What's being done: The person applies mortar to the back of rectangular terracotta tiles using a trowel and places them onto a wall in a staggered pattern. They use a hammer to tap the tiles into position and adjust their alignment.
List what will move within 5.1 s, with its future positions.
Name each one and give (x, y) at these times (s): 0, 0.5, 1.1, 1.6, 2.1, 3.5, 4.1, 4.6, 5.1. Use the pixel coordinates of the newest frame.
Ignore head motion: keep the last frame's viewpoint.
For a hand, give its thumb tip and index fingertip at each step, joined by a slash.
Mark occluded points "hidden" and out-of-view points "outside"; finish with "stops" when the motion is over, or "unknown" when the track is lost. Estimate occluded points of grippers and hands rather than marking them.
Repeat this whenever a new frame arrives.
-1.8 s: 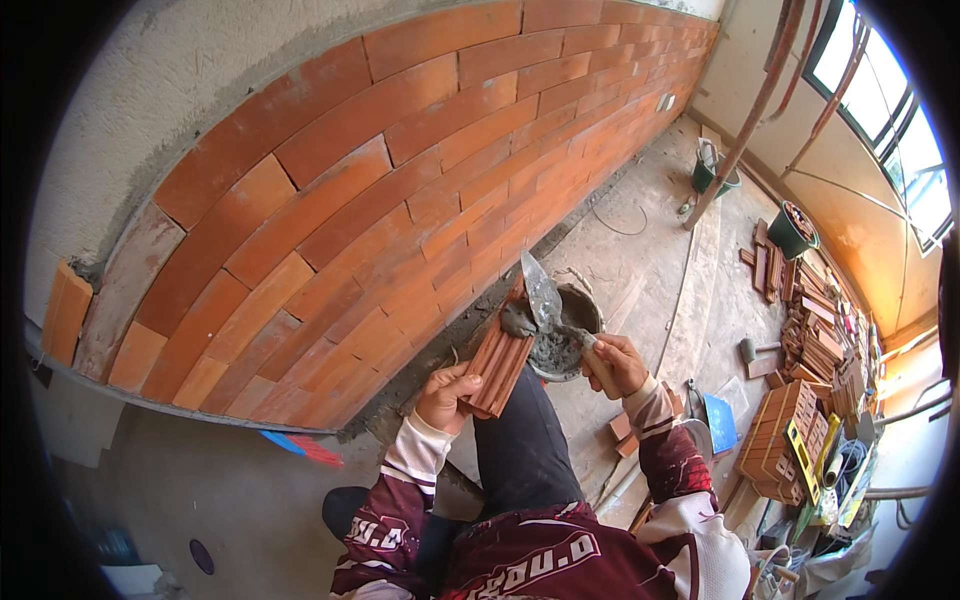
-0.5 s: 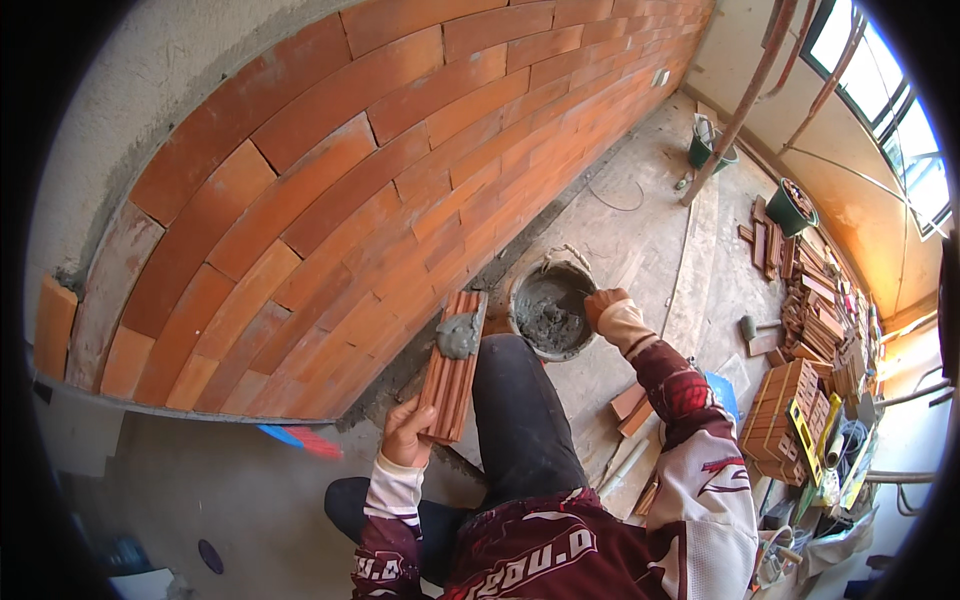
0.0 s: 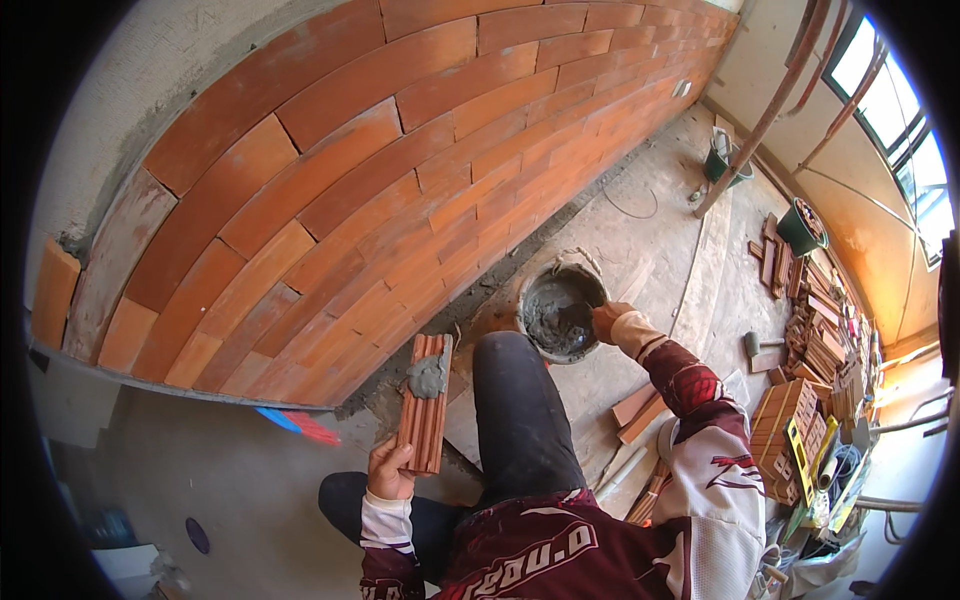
long terracotta tile: (425, 402) (414, 422) (419, 423) (436, 406) (466, 349) (531, 292) (534, 315) (526, 310) (497, 320)
steel trowel with wooden handle: (578, 318) (565, 302) (565, 306) (572, 317) (576, 325) (576, 342) (607, 299) (587, 334) (577, 308)
left hand: (406, 446)/(415, 427) (399, 462)/(408, 444) (405, 461)/(416, 445) (418, 445)/(429, 430) (447, 374)/(459, 367) (510, 305)/(520, 304) (503, 342)/(522, 334) (495, 342)/(513, 329) (475, 353)/(487, 339)
right hand: (601, 325)/(604, 326) (584, 295)/(587, 297) (583, 308)/(589, 305) (581, 324)/(599, 337) (600, 344)/(604, 359) (592, 388)/(599, 369) (629, 352)/(617, 342) (637, 353)/(624, 372) (597, 313)/(600, 318)

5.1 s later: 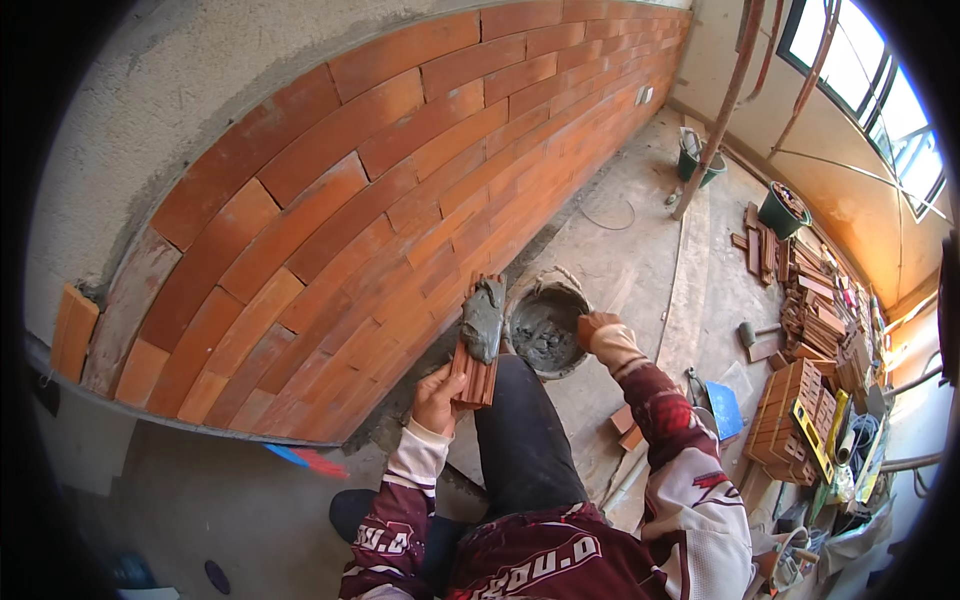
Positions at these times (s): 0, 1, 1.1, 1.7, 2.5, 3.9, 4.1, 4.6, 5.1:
long terracotta tile: (478, 342) (458, 368) (460, 366) (509, 293) (498, 308) (461, 337) (465, 351) (465, 365) (480, 335)
steel trowel with wooden handle: (561, 324) (555, 347) (558, 346) (572, 310) (554, 354) (575, 339) (559, 321) (544, 330) (557, 344)
left hand: (461, 375)/(472, 361) (439, 399)/(449, 385) (442, 396)/(453, 382) (486, 311)/(502, 309) (474, 325)/(490, 318) (442, 364)/(458, 360) (439, 381)/(456, 375) (438, 394)/(454, 384) (456, 356)/(471, 355)
right hand: (581, 327)/(586, 331) (566, 355)/(575, 360) (570, 355)/(580, 363) (570, 362)/(578, 334) (581, 396)/(580, 373) (596, 348)/(603, 352) (574, 325)/(577, 329) (563, 343)/(565, 338) (581, 366)/(580, 365)

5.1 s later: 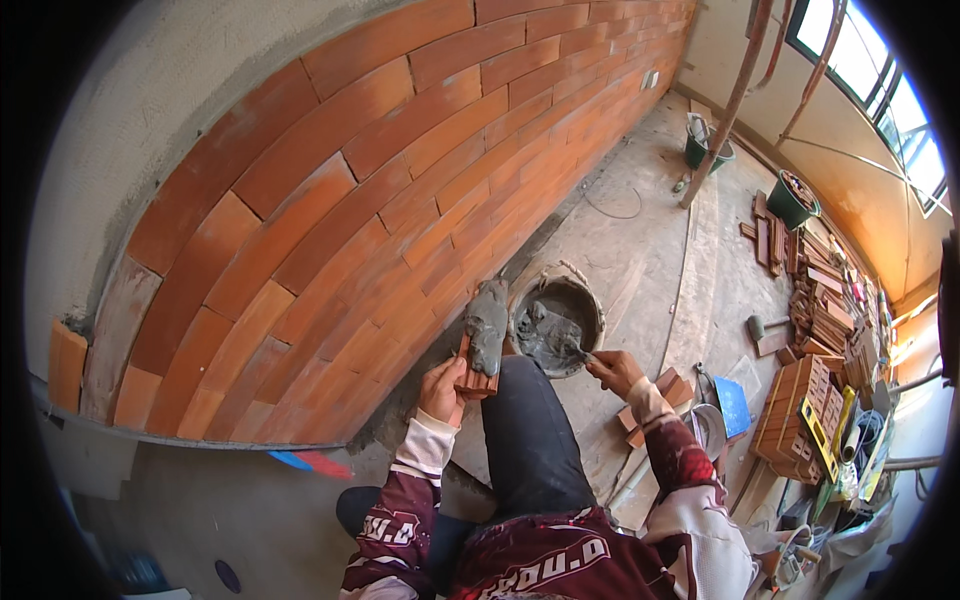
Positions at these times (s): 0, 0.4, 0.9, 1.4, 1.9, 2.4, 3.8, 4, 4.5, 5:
long terracotta tile: (483, 337) (523, 316) (502, 299) (529, 310) (475, 314) (409, 287) (191, 202) (173, 192) (136, 189) (128, 191)
steel trowel with wooden handle: (564, 342) (564, 313) (583, 334) (560, 345) (544, 356) hidden hidden hidden hidden hidden
left hand: (458, 361)/(475, 358) (495, 323)/(512, 317) (471, 322)/(485, 315) (496, 340)/(517, 335) (464, 366)/(475, 343) (451, 379)/(437, 327) (74, 266)/(76, 269) (70, 268)/(74, 269) (72, 274)/(72, 273) (105, 296)/(76, 278)
right hand: (588, 365)/(588, 363) (569, 365)/(582, 340) (581, 391)/(594, 368) (559, 369)/(574, 347) (537, 364)/(547, 343) (498, 369)/(507, 384) (304, 154)/(325, 112) (274, 131)/(290, 99) (227, 98)/(238, 84) (201, 99)/(214, 87)

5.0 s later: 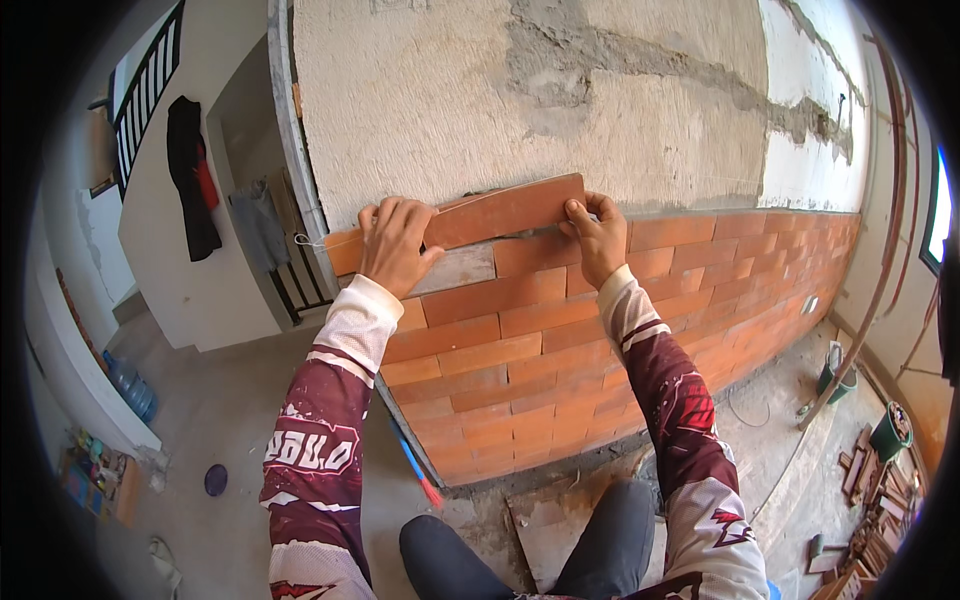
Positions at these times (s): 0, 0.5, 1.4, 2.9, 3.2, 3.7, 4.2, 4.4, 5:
long terracotta tile: (502, 211) (496, 214) (491, 219) (500, 215) (499, 212) (495, 210) (460, 194) (475, 197) (504, 212)
steel trowel with wooden handle: hidden hidden hidden hidden hidden hidden (667, 501) (688, 521) (640, 419)
left hand: (437, 247)/(434, 216) (430, 244)/(428, 206) (424, 244)/(418, 213) (446, 245)/(443, 200) (445, 240)/(440, 203) (426, 231)/(429, 196) (401, 223)/(408, 190) (415, 223)/(420, 191) (442, 239)/(438, 200)
right hand: (571, 202)/(574, 197) (564, 206)/(571, 202) (564, 219)/(570, 214) (559, 200)/(563, 209) (561, 193)/(564, 202) (660, 404)/(666, 397) (679, 517)/(678, 514) (704, 532)/(701, 533) (666, 470)/(672, 454)

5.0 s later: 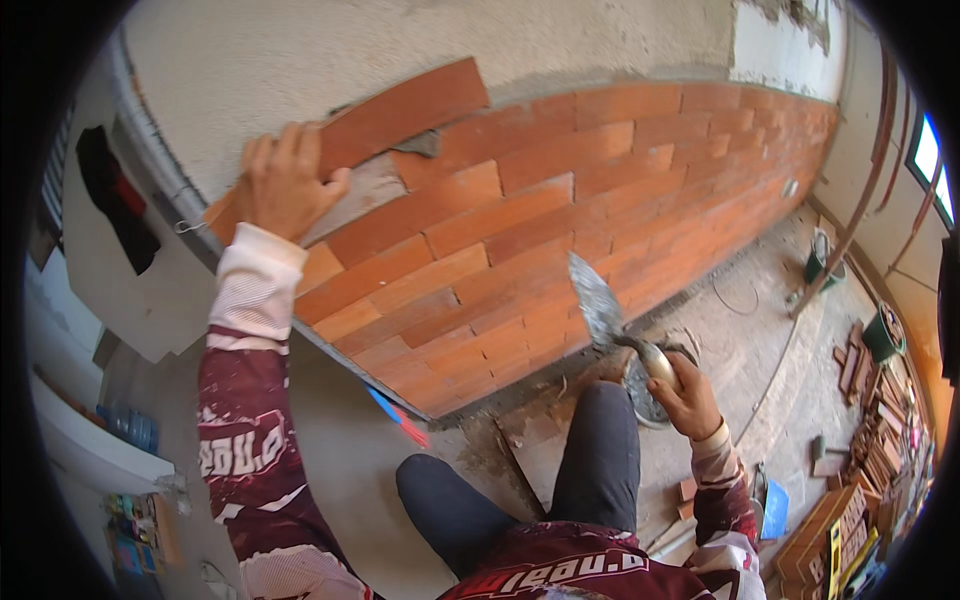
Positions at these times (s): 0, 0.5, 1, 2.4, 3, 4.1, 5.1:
steel trowel with wooden handle: (615, 327) (441, 224) (428, 187) (548, 176) (482, 191) (499, 206) (658, 392)
right hand: (653, 385)/(658, 364) (521, 254)/(521, 233) (499, 187)/(532, 193) (615, 209)/(616, 185) (532, 238)/(549, 206) (508, 287)/(529, 254) (661, 381)/(673, 367)

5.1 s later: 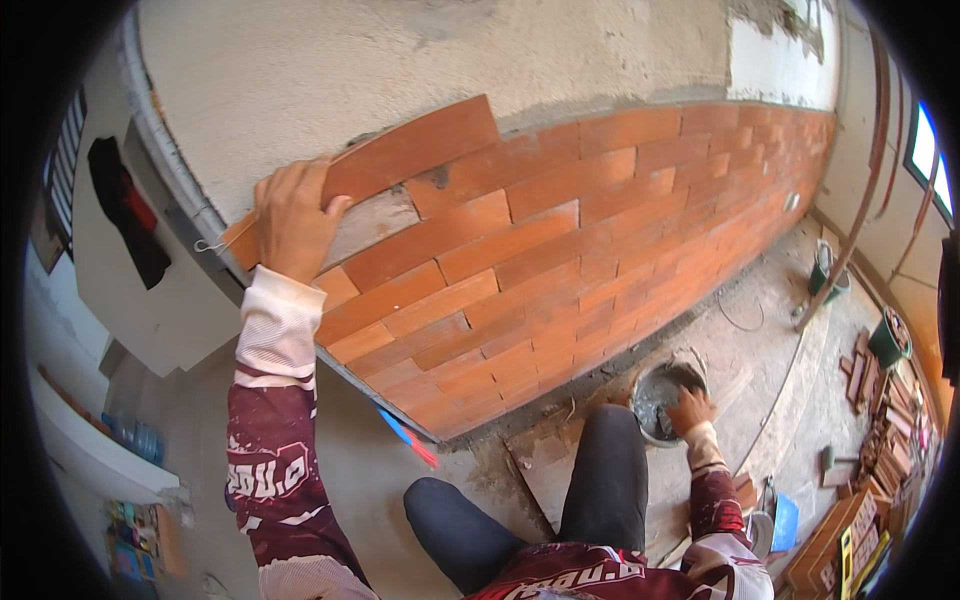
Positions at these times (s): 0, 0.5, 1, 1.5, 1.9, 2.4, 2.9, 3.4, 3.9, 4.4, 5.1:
long terracotta tile: (408, 150) (405, 156) (405, 157) (413, 159) (419, 178) (444, 254) (504, 356) (623, 381) (639, 393) (654, 387) (656, 388)
steel trowel with wooden handle: (669, 412) hidden hidden hidden hidden hidden (685, 431) (689, 431) (684, 422) (668, 411) (683, 427)
left hand: (345, 197)/(333, 152) (332, 234)/(314, 210) (300, 189)/(300, 184) (295, 175)/(292, 181) (303, 212)/(324, 222) (354, 304)/(363, 302) (439, 388)/(452, 373) (575, 378)/(578, 364) (610, 386)/(609, 376) (629, 385)/(629, 376) (621, 381)/(618, 369)
right hand: (673, 402)/(684, 387) (502, 118)/(506, 106) (494, 123)/(500, 112) (497, 134)/(504, 121) (512, 158)/(519, 141) (556, 231)/(559, 228) (589, 340)/(592, 341) (682, 440)/(697, 430) (673, 466)/(690, 452) (652, 466)/(674, 439) (668, 461)/(680, 444)

